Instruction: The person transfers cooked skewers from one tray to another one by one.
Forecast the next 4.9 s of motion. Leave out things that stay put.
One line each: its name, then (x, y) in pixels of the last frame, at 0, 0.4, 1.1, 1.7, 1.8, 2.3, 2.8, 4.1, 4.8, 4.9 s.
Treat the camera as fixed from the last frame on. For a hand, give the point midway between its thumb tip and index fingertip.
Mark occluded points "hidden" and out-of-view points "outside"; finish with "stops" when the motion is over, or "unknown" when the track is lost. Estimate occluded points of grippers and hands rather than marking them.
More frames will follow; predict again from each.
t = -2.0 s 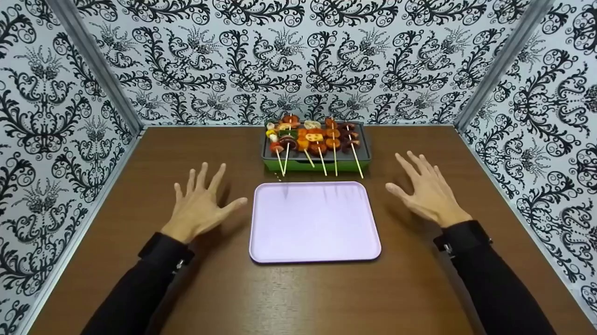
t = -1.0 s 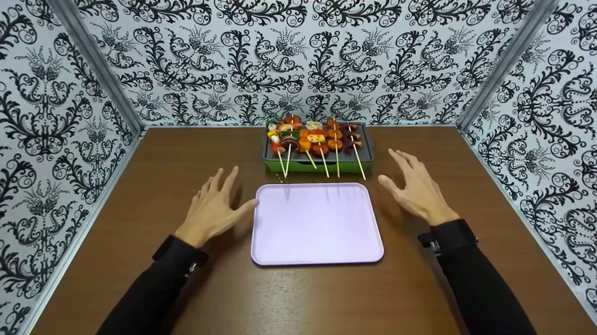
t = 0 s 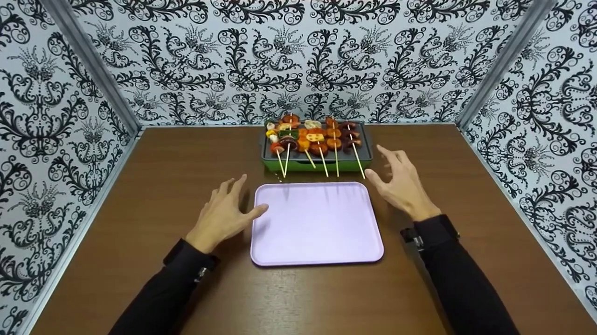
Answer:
dark octopus tentacle skewer: (354, 143) (354, 143) (354, 143) (353, 143) (353, 144) (352, 143) (353, 143) (356, 148) (335, 159) (333, 161)
left hand: (257, 193) (260, 198) (254, 207) (257, 212) stops
right hand: (374, 161) (368, 161) (362, 163) (361, 165) (360, 167) (360, 171) (361, 170) (360, 180) (343, 199) (341, 202)

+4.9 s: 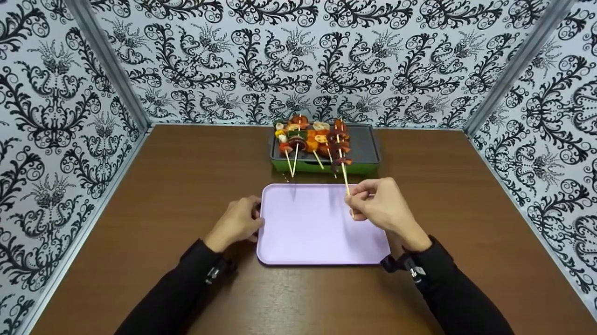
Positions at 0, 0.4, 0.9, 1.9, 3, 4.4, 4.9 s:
dark octopus tentacle skewer: (342, 162) (329, 174) (317, 188) (295, 216) (278, 225) stops
right hand: (349, 203) (337, 216) (327, 230) (303, 256) (280, 267) (312, 208) (338, 180)

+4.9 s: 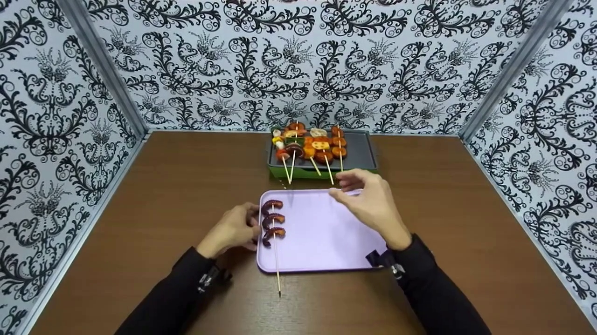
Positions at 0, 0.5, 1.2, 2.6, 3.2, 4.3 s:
right hand: (335, 187) (347, 176) (341, 169) (342, 169) (343, 168) (344, 174)

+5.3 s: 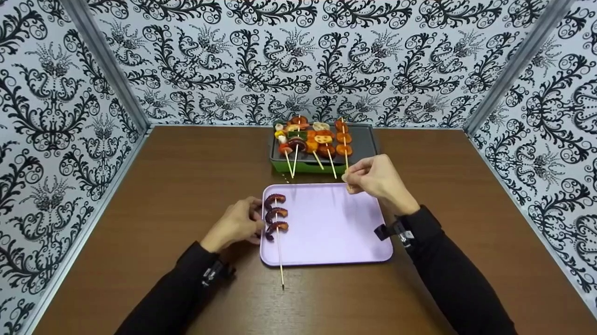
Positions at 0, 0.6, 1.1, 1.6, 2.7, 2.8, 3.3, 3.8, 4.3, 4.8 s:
skewer of three orange-brown rounds: (344, 151) (336, 162) (327, 173) (317, 184) (310, 208) (309, 210) (303, 217) (299, 223) stops
right hand: (347, 180) (340, 195) (331, 209) (325, 222) (317, 246) (316, 248) (310, 255) (306, 261) stops

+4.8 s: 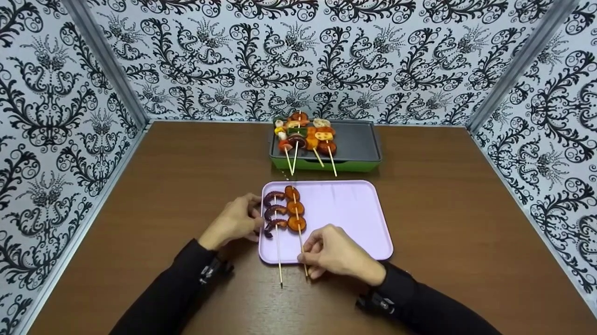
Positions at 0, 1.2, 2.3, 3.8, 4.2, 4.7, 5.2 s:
right hand: (303, 261) (313, 233) (333, 175) (332, 160) (331, 165) stops

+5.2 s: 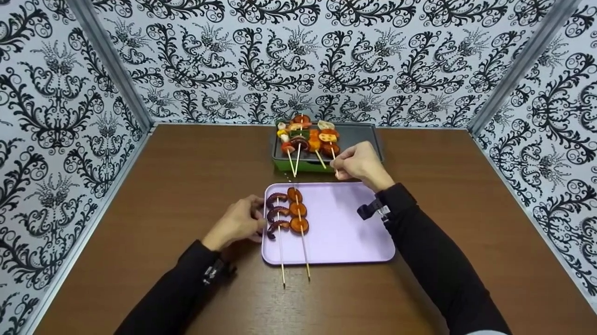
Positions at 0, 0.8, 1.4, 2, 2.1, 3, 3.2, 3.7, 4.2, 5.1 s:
lotus root and mushroom skewer: (330, 146) (336, 146) (333, 151) (329, 160) (329, 162) (325, 180) (323, 184) (322, 195) (320, 204) (314, 219)
right hand: (334, 168) (341, 171) (338, 180) (337, 192) (336, 194) (332, 216) (332, 220) (331, 230) (329, 241) (324, 255)

